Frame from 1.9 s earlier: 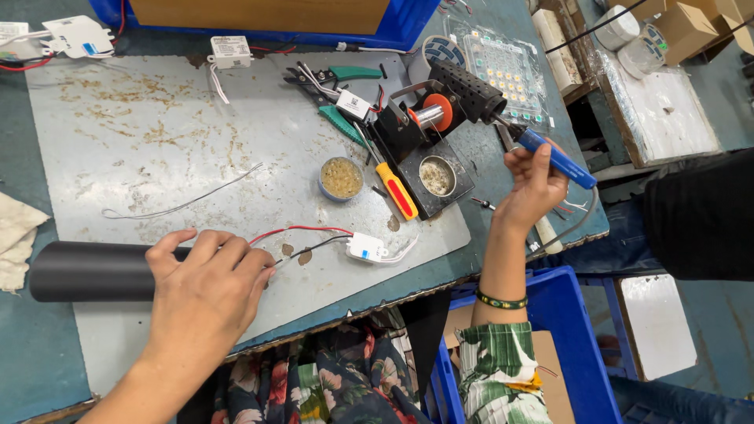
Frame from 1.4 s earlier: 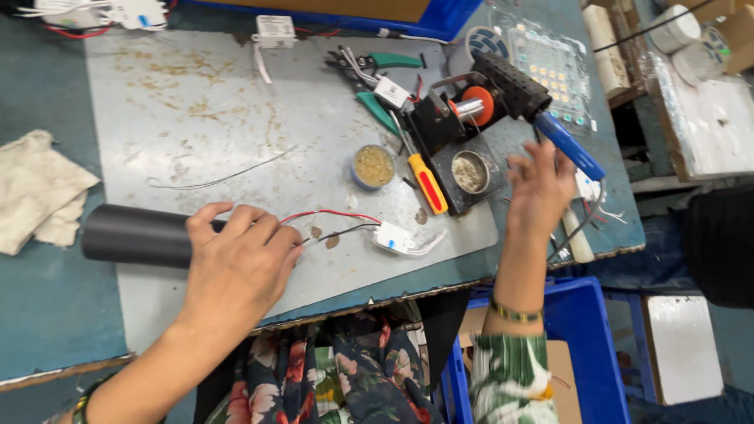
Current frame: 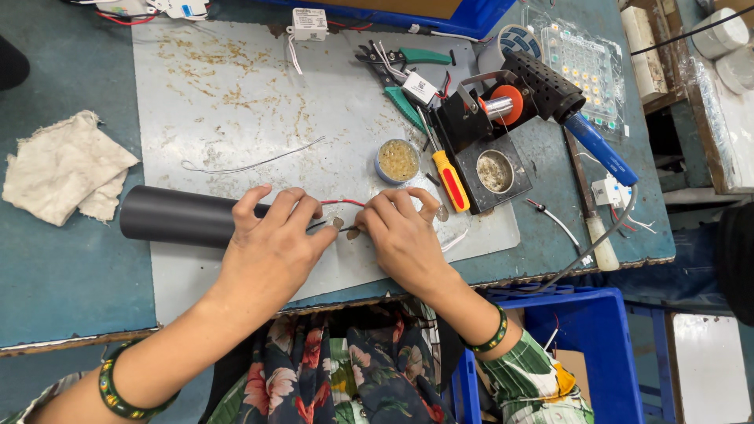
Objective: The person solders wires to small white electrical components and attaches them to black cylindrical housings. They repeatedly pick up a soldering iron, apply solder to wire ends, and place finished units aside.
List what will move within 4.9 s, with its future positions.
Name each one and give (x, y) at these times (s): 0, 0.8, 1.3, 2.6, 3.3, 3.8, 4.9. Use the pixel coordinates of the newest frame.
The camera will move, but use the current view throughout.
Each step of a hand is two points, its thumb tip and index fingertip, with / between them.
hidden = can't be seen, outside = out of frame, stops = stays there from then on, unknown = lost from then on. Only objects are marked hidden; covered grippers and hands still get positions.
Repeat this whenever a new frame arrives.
blue soldering iron: (577, 125) (577, 125) (577, 125) (508, 256) (421, 262) stops
white driver module with wires: hidden (420, 198) (412, 227) stops
left hand: (313, 239)/(325, 236) (314, 238)/(317, 222) (297, 230)/(304, 229) (306, 228)/(312, 230) stops
right hand: (364, 229)/(363, 223) (368, 230)/(365, 223) (553, 182)/(576, 179) (563, 298)/(573, 276) (455, 300)/(469, 274) (448, 298)/(462, 272) (455, 303)/(471, 276)

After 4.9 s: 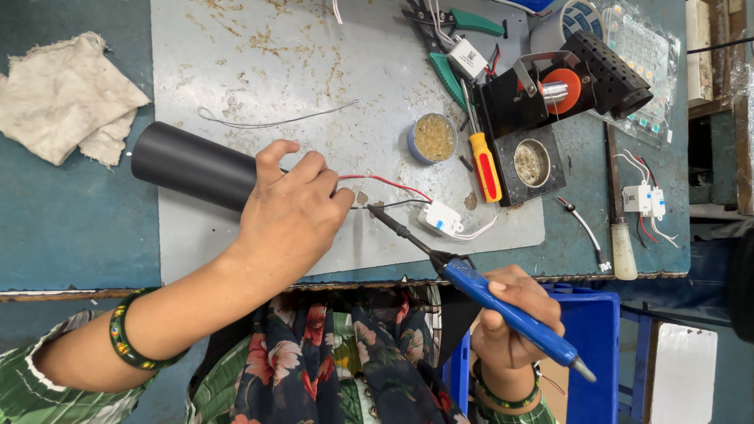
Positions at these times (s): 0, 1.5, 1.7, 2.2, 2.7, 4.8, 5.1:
blue soldering iron: (464, 276) (610, 265) (700, 249) (645, 127) (651, 131) stops
black cylindrical housing: (212, 170) (207, 171) (193, 166) (196, 165) (211, 162) hidden hidden
left hand: (327, 203)/(330, 209) (326, 202)/(330, 206) (321, 204)/(330, 203) (314, 199)/(324, 201) (331, 206)/(339, 196) unknown
right hand: (486, 316)/(505, 286) (658, 312)/(658, 291) (731, 305)/(732, 280) (673, 155)/(673, 146) (460, 225)/(481, 205) (378, 231)/(401, 200) (384, 216)/(409, 193)

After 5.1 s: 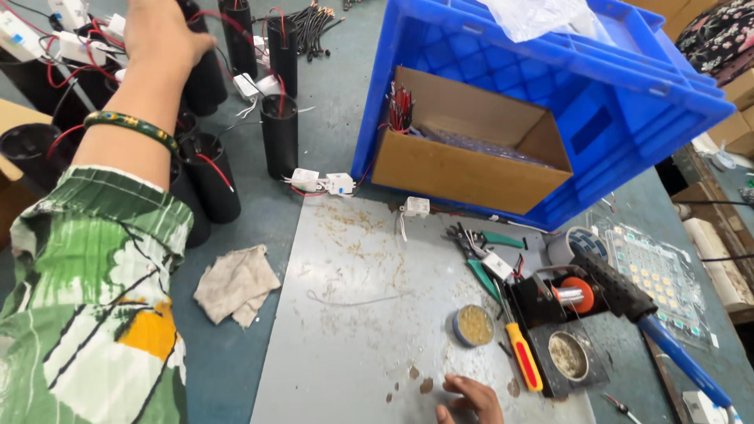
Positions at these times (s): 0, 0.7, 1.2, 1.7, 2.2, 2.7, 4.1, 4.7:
black cylindrical housing: (280, 138) (280, 138) (280, 138) (296, 146) (286, 182) (274, 211) (337, 253) (400, 302)
right hand: (437, 398)/(458, 375) (438, 403)/(445, 385) (449, 414)/(457, 395) (448, 413)/(457, 397) (445, 416)/(452, 400) (444, 419)/(452, 405) (453, 418)/(460, 406) (457, 421)/(468, 410)

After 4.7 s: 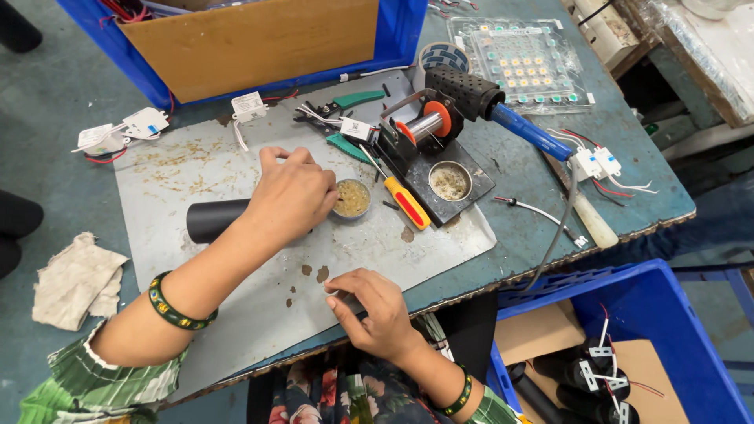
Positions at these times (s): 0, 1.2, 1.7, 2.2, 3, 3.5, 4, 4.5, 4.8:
black cylindrical housing: (245, 219) (238, 233) (235, 264) (241, 264) (242, 262) (237, 263) (232, 253) (96, 309) (104, 311)
left hand: (333, 195)/(326, 195) (290, 261)/(293, 207) (292, 284)/(294, 229) (331, 238)/(319, 213) (323, 227)/(326, 222) (321, 233)/(320, 228) (292, 274)/(282, 213) (166, 326)/(164, 258) (123, 193)/(108, 153)
right hand: (330, 299)/(334, 286) (321, 315)/(323, 308) (349, 293)/(352, 295) (351, 302)/(353, 300) (346, 304)/(352, 303) (348, 304)/(354, 303) (344, 308)/(349, 307) (335, 310)/(338, 307) (332, 309)/(335, 306)

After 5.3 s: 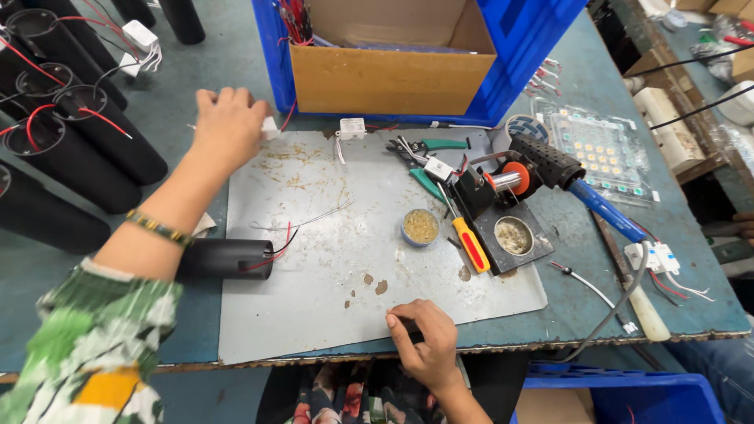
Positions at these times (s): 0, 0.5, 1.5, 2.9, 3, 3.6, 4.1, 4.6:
white driver module with wires: (267, 127) (369, 305) hidden hidden hidden (397, 274) (404, 304) (402, 291)
left hand: (267, 135)/(267, 111) (362, 304)/(380, 284) (354, 315)/(353, 296) (281, 274)/(272, 255) (288, 277)/(280, 262) (339, 275)/(341, 263) (347, 298)/(354, 289) (344, 292)/(344, 274)
right hand: (391, 315)/(396, 314) (401, 288)/(395, 270) (457, 226)/(459, 226) (366, 275)/(367, 260) (372, 275)/(371, 255) (394, 293)/(393, 264) (402, 318)/(396, 290) (397, 305)/(394, 278)

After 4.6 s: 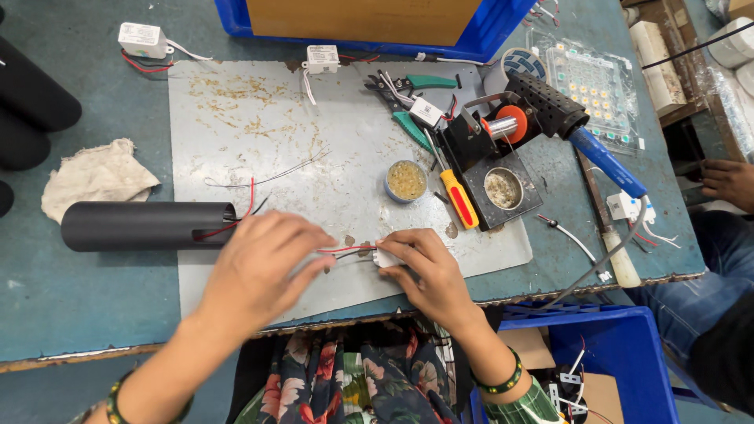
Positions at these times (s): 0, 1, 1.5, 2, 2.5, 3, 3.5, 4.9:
blue soldering iron: (583, 139) (583, 139) (583, 139) (583, 139) (583, 139) (583, 139) (583, 139) (656, 214)
black cylindrical housing: (150, 226) (150, 226) (150, 226) (150, 226) (150, 226) (150, 226) (150, 226) (203, 213)
left hand: (328, 264)/(327, 243) (297, 258)/(295, 245) (266, 240)/(262, 230) (292, 267)/(291, 254) (291, 265)/(289, 253) (290, 265)/(289, 255) (270, 250)/(264, 241) (286, 273)/(286, 272)
right hand: (384, 272)/(382, 243) (381, 272)/(383, 236) (398, 267)/(402, 241) (350, 266)/(329, 242) (355, 264)/(330, 243) (356, 277)/(329, 262) (367, 271)/(345, 257) (682, 240)/(671, 222)

